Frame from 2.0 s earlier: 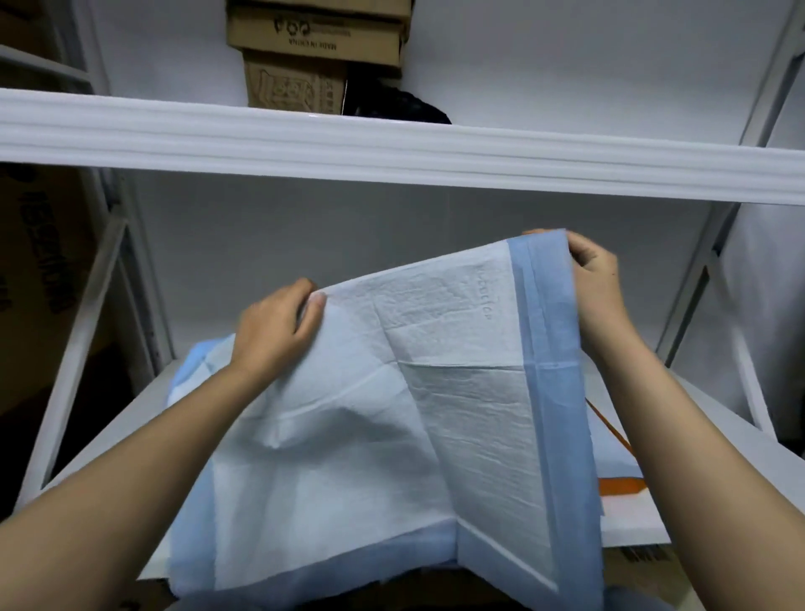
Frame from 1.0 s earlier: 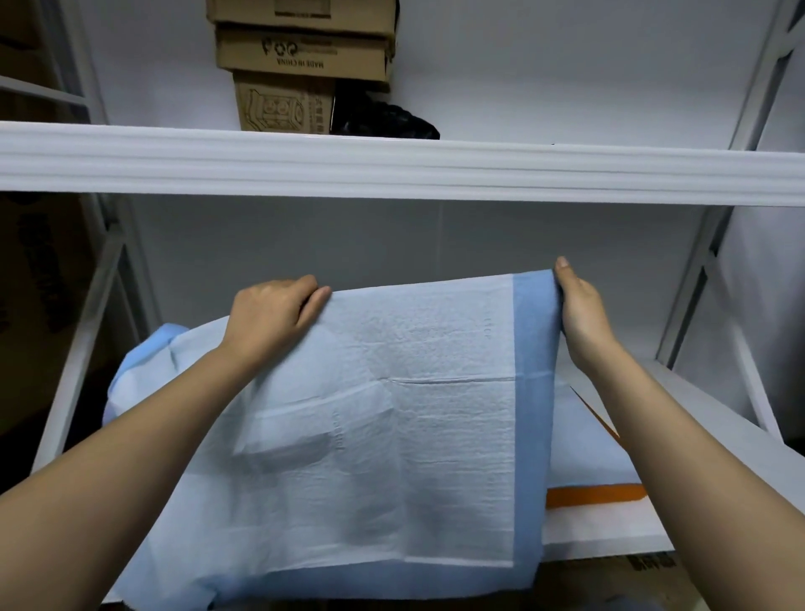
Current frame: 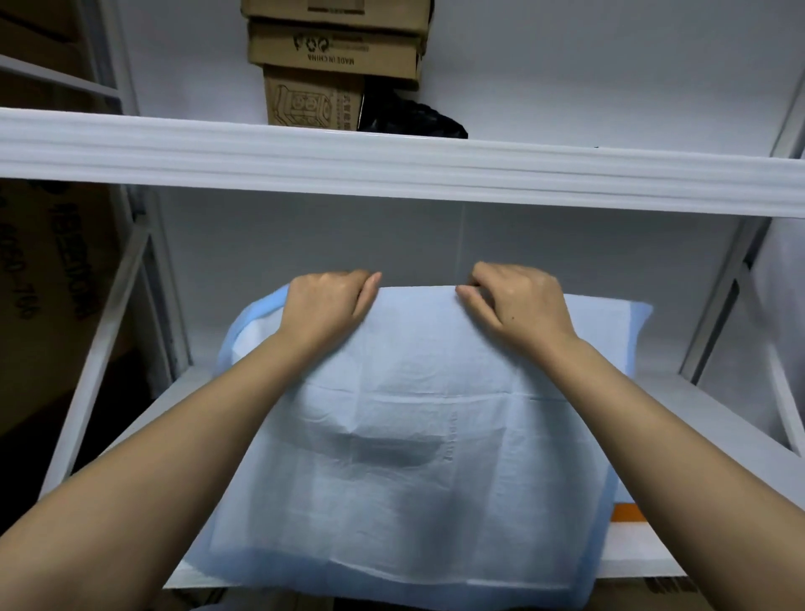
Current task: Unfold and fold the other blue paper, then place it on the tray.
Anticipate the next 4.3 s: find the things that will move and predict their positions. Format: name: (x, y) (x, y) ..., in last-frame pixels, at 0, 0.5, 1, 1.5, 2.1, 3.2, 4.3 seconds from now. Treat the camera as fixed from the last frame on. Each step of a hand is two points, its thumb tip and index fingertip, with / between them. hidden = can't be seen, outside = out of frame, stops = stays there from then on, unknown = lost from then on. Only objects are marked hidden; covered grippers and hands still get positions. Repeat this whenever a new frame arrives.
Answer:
blue-bordered paper pad: (415, 441) (414, 447) (428, 455) (429, 460) (427, 469) (424, 450) (387, 445)
left hand: (372, 274)/(351, 301) (373, 277)/(358, 253) (370, 297)/(361, 298) (341, 280)/(336, 294) (367, 298)/(368, 300) (293, 281)/(299, 279) (379, 269)/(354, 272)
right hand: (463, 282)/(483, 294) (442, 295)/(461, 303) (459, 298)/(477, 316) (460, 313)/(478, 329) (453, 318)/(473, 332) (453, 305)/(458, 314) (445, 337)/(471, 332)

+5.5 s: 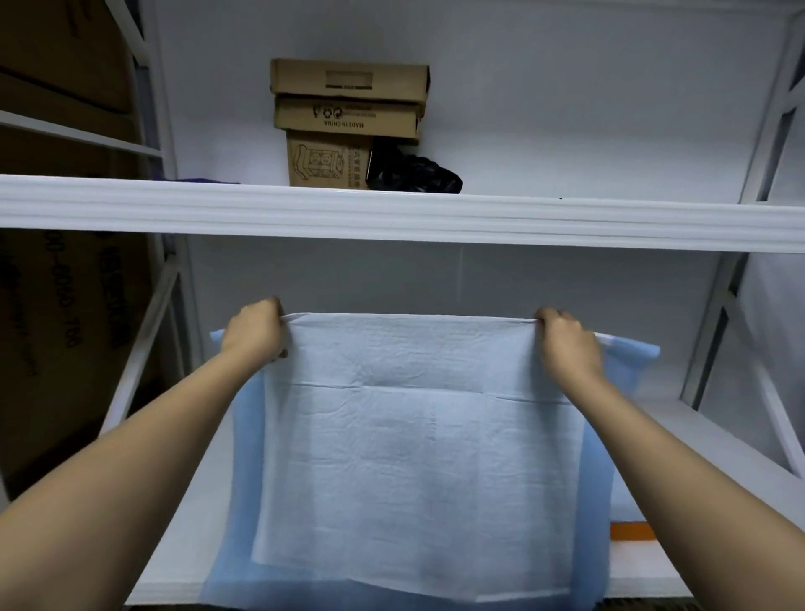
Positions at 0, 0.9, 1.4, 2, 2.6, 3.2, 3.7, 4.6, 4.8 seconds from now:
blue-bordered paper pad: (421, 460) (375, 475) (386, 455) (433, 402) (418, 459) (414, 482) (411, 468) (413, 473) (418, 483)
left hand: (269, 325)/(278, 327) (254, 309)/(254, 310) (245, 285)/(248, 289) (227, 264)/(226, 259) (285, 324)/(287, 324) (315, 405)/(319, 399) (355, 420)/(339, 396) (471, 472)/(460, 439) (524, 512)/(512, 469)
right hand: (550, 324)/(540, 318) (529, 362)/(538, 370) (538, 336)/(542, 332) (665, 266)/(644, 257) (538, 316)/(529, 311) (500, 393)/(494, 386) (460, 410)/(473, 397) (517, 470)/(523, 455) (558, 498)/(551, 483)

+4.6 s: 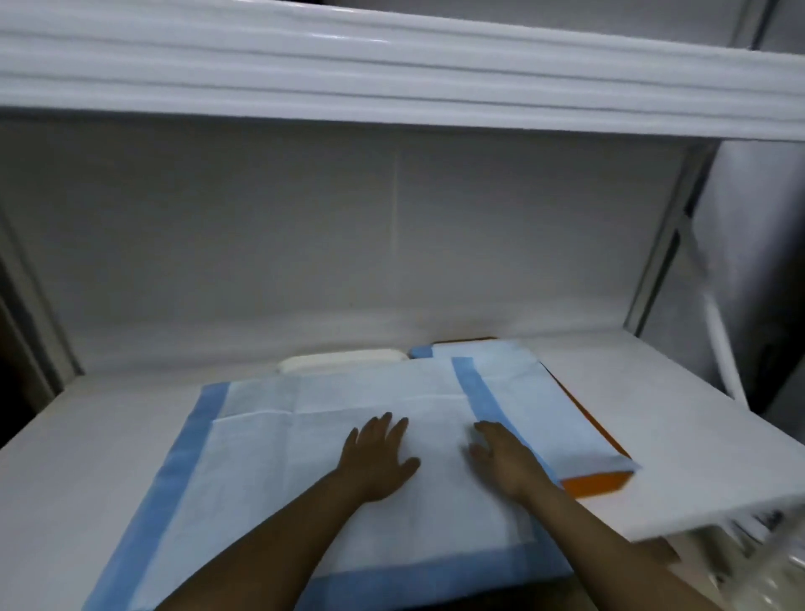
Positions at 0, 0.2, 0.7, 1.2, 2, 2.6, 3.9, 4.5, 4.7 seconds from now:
blue-bordered paper pad: (346, 460) (352, 474) (352, 478) (359, 477) (359, 477) (360, 480) (375, 500) (357, 498) (356, 500)
left hand: (417, 453)/(403, 412) (480, 497)/(465, 443) (507, 590)/(547, 507) (550, 549)/(551, 529) (565, 529)/(561, 482) (578, 550)/(574, 490) outside outside outside
right hand: (471, 442)/(477, 420) (518, 472)/(509, 451) (595, 508)/(595, 505) (574, 503)/(571, 517) (589, 507)/(592, 508) (594, 507)/(592, 507) (378, 594)/(384, 585) (315, 606)/outside (336, 591)/(333, 609)

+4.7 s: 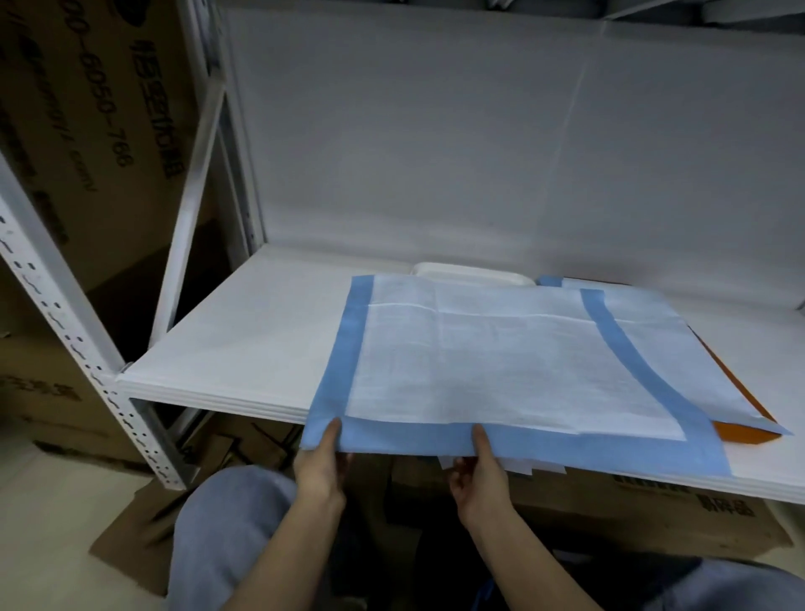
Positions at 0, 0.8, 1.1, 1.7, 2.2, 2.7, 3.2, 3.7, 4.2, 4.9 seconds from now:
blue-bordered paper pad: (497, 365) (500, 366) (499, 365) (496, 365) (497, 363) (496, 362) (491, 360) (494, 357) (490, 352) (514, 351)
left hand: (341, 417)/(335, 420) (298, 424)/(328, 419) (319, 438)/(325, 428) (325, 429)/(335, 423) (321, 426)/(329, 419) (309, 407)/(327, 413) (315, 399)/(315, 404) (349, 370)/(313, 339) (560, 454)/(568, 391) (648, 413)/(638, 403)
right hand: (472, 422)/(465, 435) (331, 428)/(331, 422) (331, 422)/(326, 417) (324, 423)/(330, 423) (357, 444)/(341, 412) (339, 453)/(338, 418) (414, 452)/(395, 410) (456, 469)/(441, 416) (598, 483)/(583, 431) (721, 410)/(732, 404)

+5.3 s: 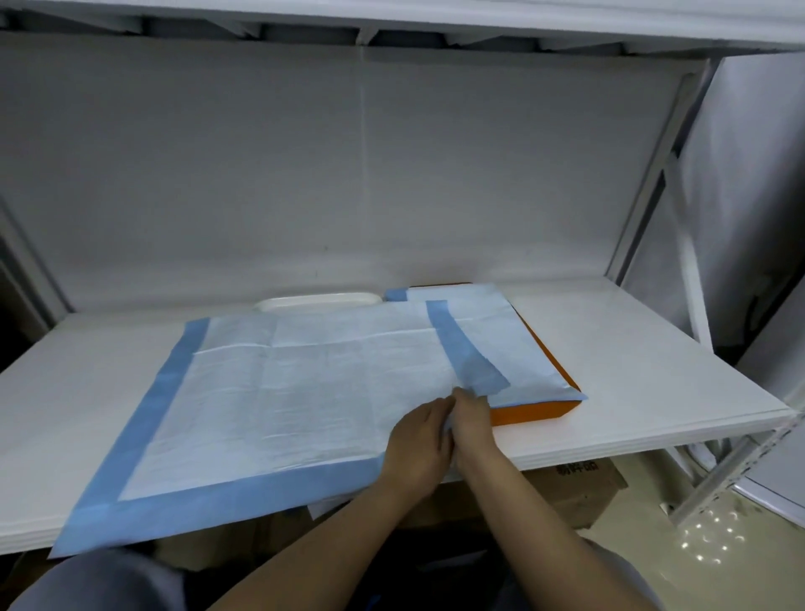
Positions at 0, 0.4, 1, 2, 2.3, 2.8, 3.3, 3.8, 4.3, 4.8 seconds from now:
blue-bordered paper pad: (308, 393) (274, 399) (250, 406) (205, 408) (209, 409) (216, 409) (221, 412) (262, 425) (294, 405) (287, 378)
left hand: (455, 422)/(454, 394) (398, 312)/(410, 321) (233, 317)/(249, 316) (117, 416)/(112, 406) (150, 412)/(129, 377) (212, 384)/(199, 366) (159, 405)/(148, 401) (228, 397)/(212, 379) (241, 356)/(211, 339) (225, 334)/(218, 338)
right hand: (449, 382)/(449, 383) (403, 350)/(399, 337) (217, 390)/(224, 328) (147, 506)/(177, 448) (207, 425)/(257, 384) (258, 399)/(275, 382) (280, 362)/(277, 357) (335, 381)/(339, 372) (340, 337)/(371, 328) (324, 290)/(316, 288)

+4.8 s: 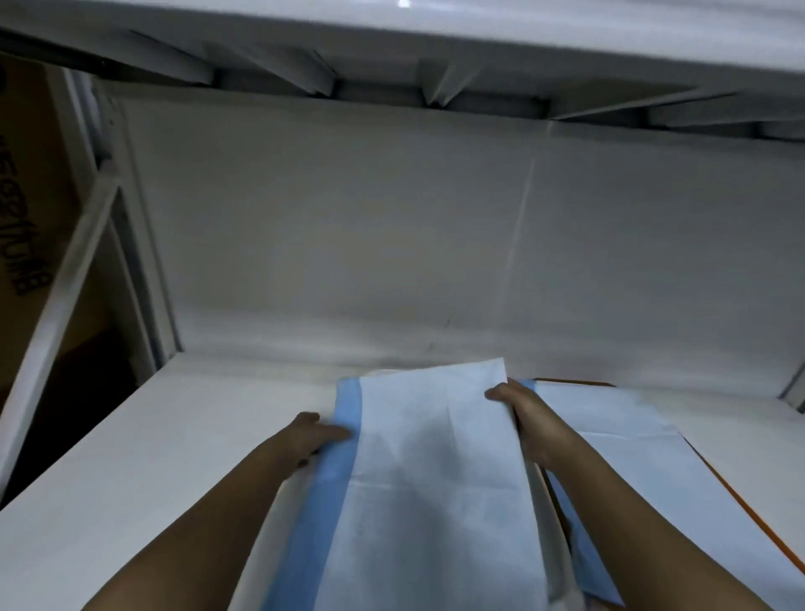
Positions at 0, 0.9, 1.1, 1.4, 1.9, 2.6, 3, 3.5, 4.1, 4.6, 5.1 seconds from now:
blue-bordered paper pad: (421, 498) (450, 524) (460, 530) (464, 548) (463, 539) (445, 547) (381, 526) (396, 519) (436, 486) (439, 525) (440, 529)
left hand: (359, 430)/(337, 421) (323, 371)/(325, 361) (398, 377)/(392, 340) (499, 318)/(472, 346) (393, 355)/(368, 382) (321, 408)/(338, 383) (327, 347)/(330, 344) (320, 331)/(314, 334) (281, 366)/(308, 366) (330, 423)/(338, 407) (336, 418)/(347, 394)
right hand: (482, 392)/(472, 387) (547, 334)/(541, 331) (530, 335)/(526, 327) (516, 333)/(501, 323) (542, 307)/(519, 320) (575, 299)/(555, 302) (526, 421)/(514, 401) (515, 427)/(503, 424) (558, 349)/(542, 338) (564, 387)/(546, 381) (565, 426)/(554, 387)

